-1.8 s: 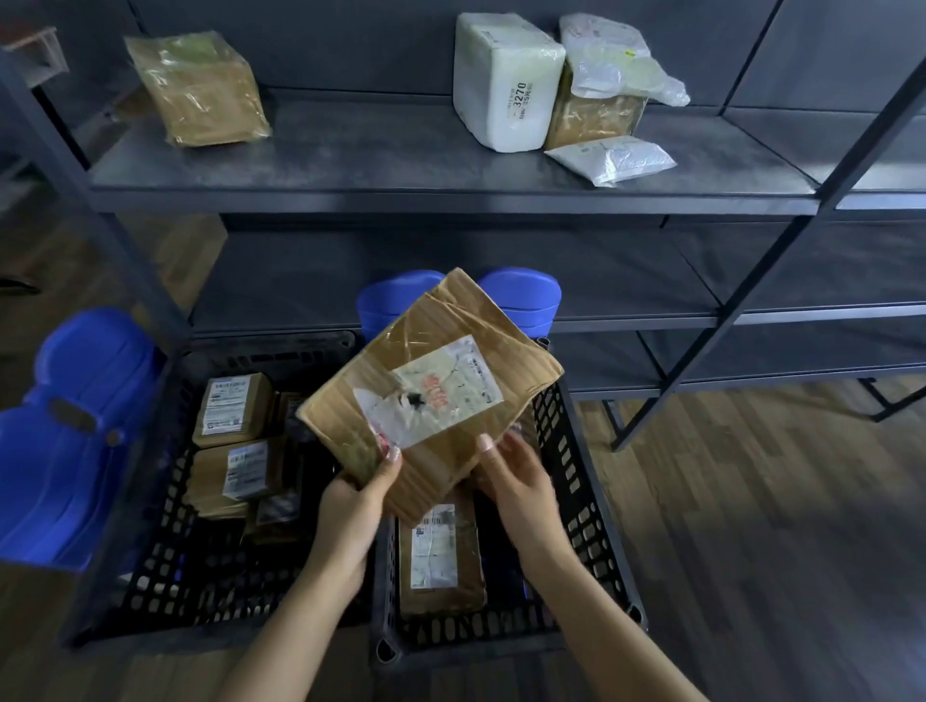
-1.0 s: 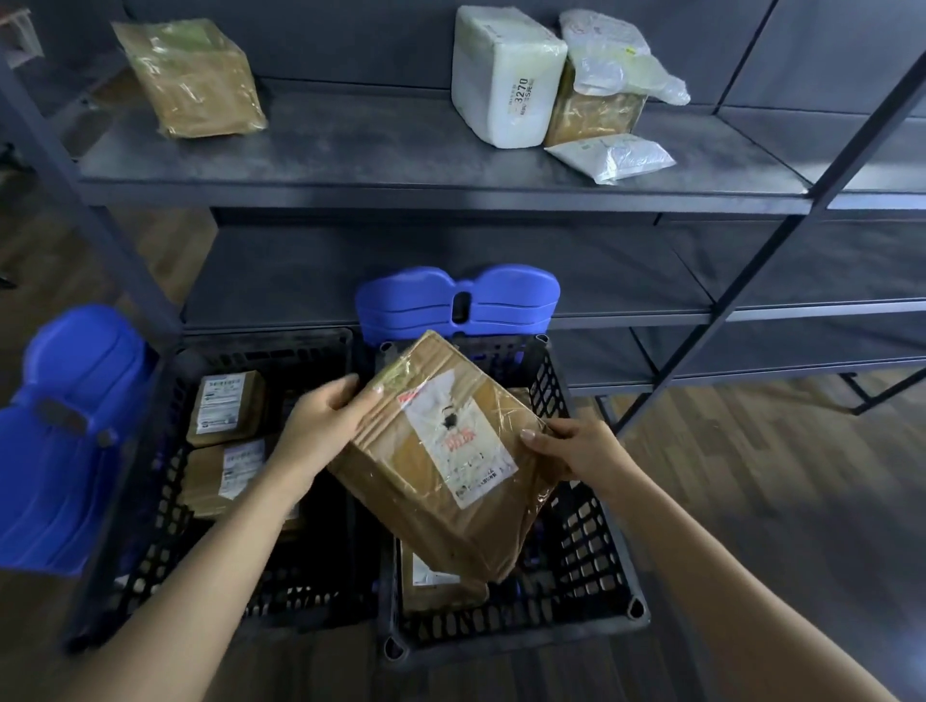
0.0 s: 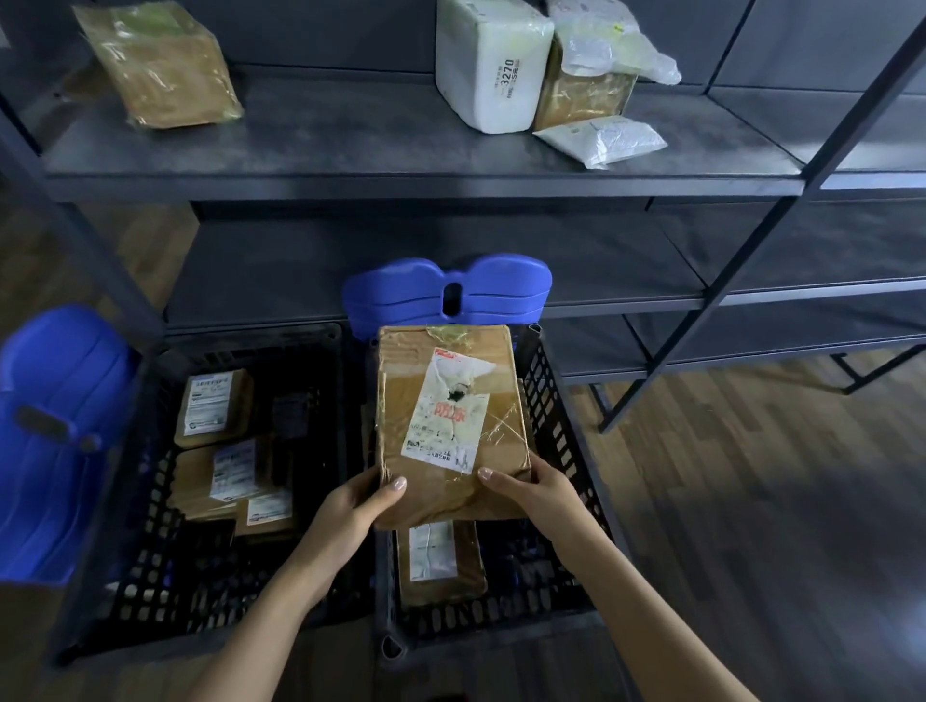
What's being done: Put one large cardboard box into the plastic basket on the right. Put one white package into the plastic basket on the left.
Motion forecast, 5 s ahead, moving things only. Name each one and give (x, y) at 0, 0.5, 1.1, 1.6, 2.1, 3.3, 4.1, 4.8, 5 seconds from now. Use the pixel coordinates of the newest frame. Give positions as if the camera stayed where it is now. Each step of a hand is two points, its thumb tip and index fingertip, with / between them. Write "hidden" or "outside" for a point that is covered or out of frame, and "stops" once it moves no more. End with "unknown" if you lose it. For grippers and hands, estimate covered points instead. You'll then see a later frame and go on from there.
large taped cardboard box with white label: (450, 421) (478, 422) (470, 417) (427, 414) (427, 412) (391, 420) stops
long white plastic package with red stamp: (608, 41) (608, 41) (608, 41) (608, 41) (608, 41) (608, 41) (608, 41) (617, 32) (628, 25)
left hand: (408, 481)/(414, 473) (438, 476)/(443, 465) (386, 418)/(380, 418) (376, 418)/(374, 415) (380, 405)/(375, 400) (570, 185)/(528, 164) (591, 74)/(562, 77) (605, 54)/(590, 65) (610, 64)/(603, 69)
right hand: (478, 470)/(488, 454) (520, 462)/(519, 464) (501, 433)/(502, 440) (462, 414)/(464, 418) (452, 408)/(464, 411) (636, 193)/(648, 185) (668, 58)/(664, 88) (644, 64)/(648, 83) (652, 68)/(653, 81)

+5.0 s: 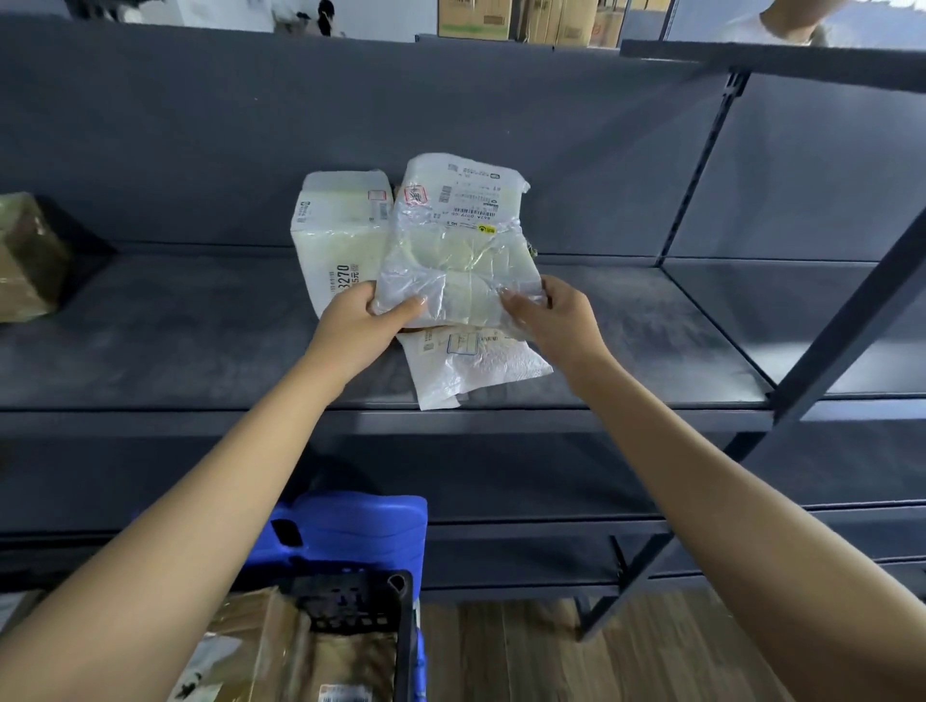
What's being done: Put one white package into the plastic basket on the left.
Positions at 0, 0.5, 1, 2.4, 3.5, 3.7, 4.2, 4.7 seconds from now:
long white plastic package with red stamp: (457, 243) (297, 398) outside outside outside outside outside outside
left hand: (422, 294)/(413, 301) (218, 439)/(230, 450) outside outside outside outside outside outside
right hand: (500, 290)/(508, 303) (366, 491)/(374, 475) outside outside outside outside outside outside

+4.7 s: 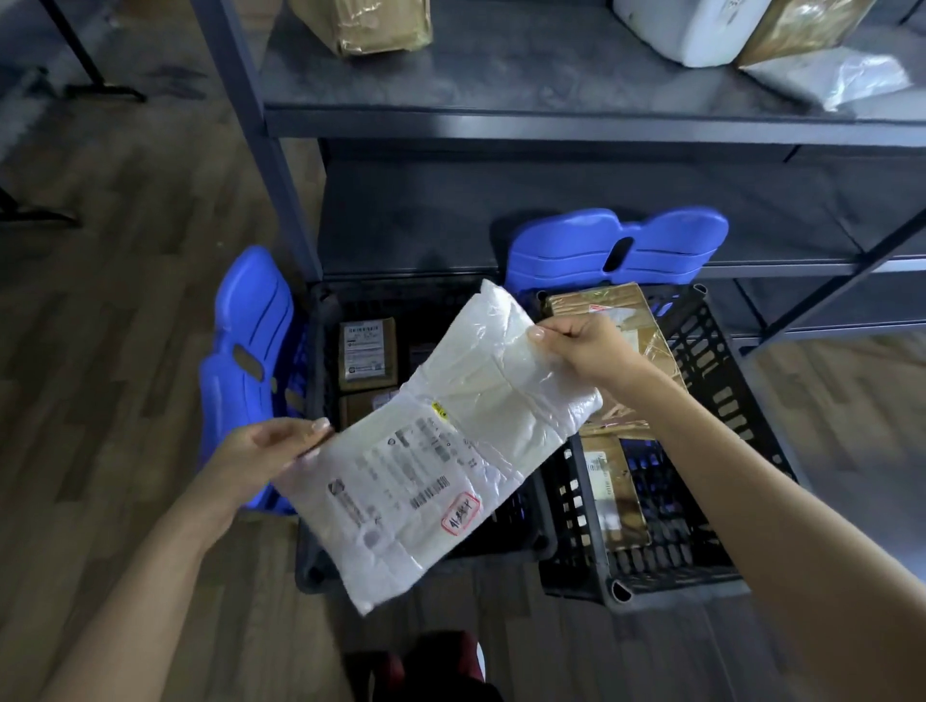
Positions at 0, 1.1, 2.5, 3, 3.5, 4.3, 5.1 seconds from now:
long white plastic package with red stamp: (441, 441) (382, 405) (405, 505) (397, 516) (390, 508) (409, 506) (414, 515)
left hand: (324, 427)/(332, 429) (389, 450)/(389, 444) unknown
right hand: (527, 328)/(521, 341) (437, 375)/(439, 384) (425, 471)/(426, 471) (426, 484)/(419, 483) (430, 485)/(409, 468) (474, 509)/(461, 476) (474, 559)/(470, 518)

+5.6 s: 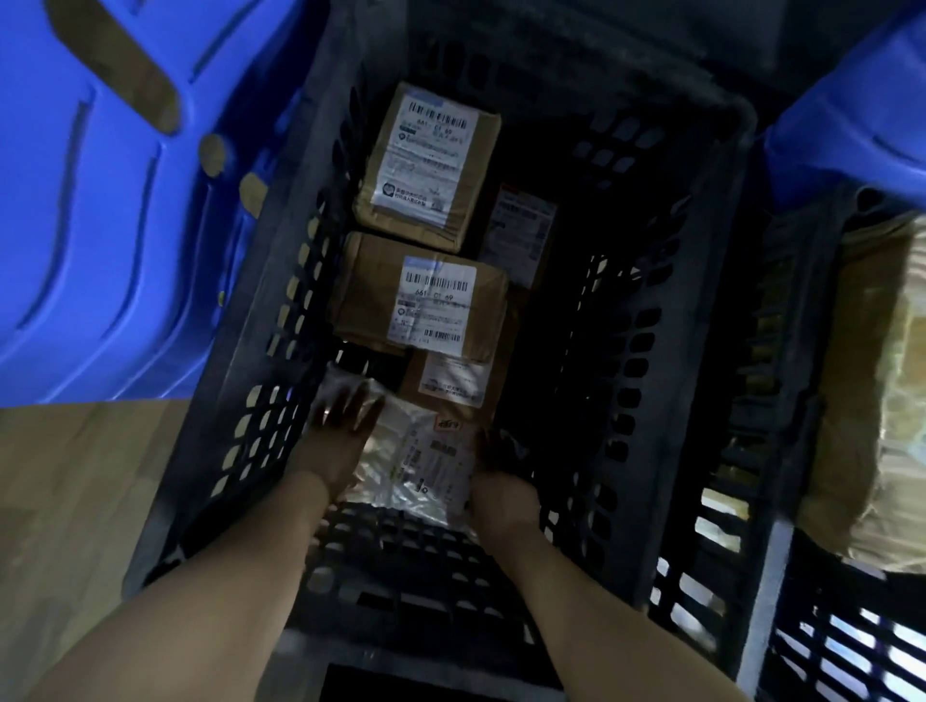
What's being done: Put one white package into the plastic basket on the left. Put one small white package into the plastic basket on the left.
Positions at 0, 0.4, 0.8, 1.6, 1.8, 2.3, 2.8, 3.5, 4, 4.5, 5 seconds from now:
long white plastic package with red stamp: (398, 456) (409, 463) (412, 472) stops
left hand: (353, 453)/(376, 382) (374, 491)/(376, 379) (535, 451)/(532, 224) unknown
right hand: (488, 497)/(481, 483) (506, 513)/(530, 419) (634, 523)/(765, 375) unknown

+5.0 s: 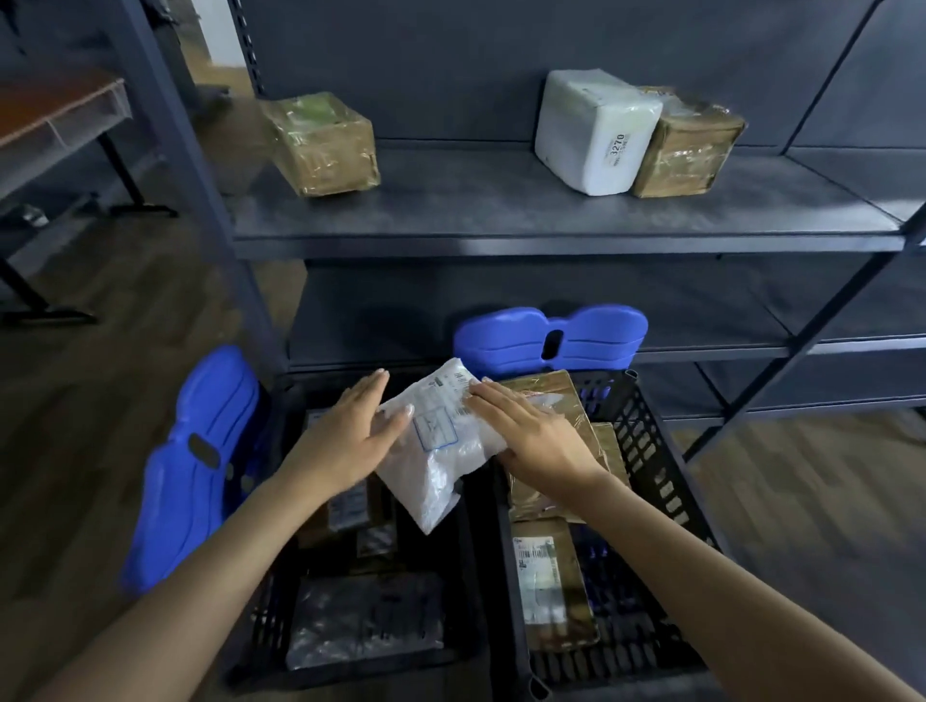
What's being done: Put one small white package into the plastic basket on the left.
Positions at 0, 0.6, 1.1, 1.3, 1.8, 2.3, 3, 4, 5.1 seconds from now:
small white package with blue stamp: (434, 439) (425, 453) (427, 444) (427, 446) (428, 464) (352, 554) (373, 467) (393, 430) (393, 444)
left hand: (410, 409)/(388, 364) (391, 439)/(379, 440) (396, 444)/(393, 447) (412, 466)/(410, 464) (416, 479)/(413, 484) (337, 563)/(340, 571) (359, 476)/(358, 480) (382, 453)/(377, 415) (382, 436)/(383, 428)
right hand: (507, 442)/(469, 394) (502, 443)/(498, 382) (447, 459)/(450, 460) (448, 456)/(450, 458) (445, 469)/(450, 480) (361, 559)/(370, 566) (379, 468)/(388, 474) (404, 435)/(411, 435) (403, 448)/(410, 437)

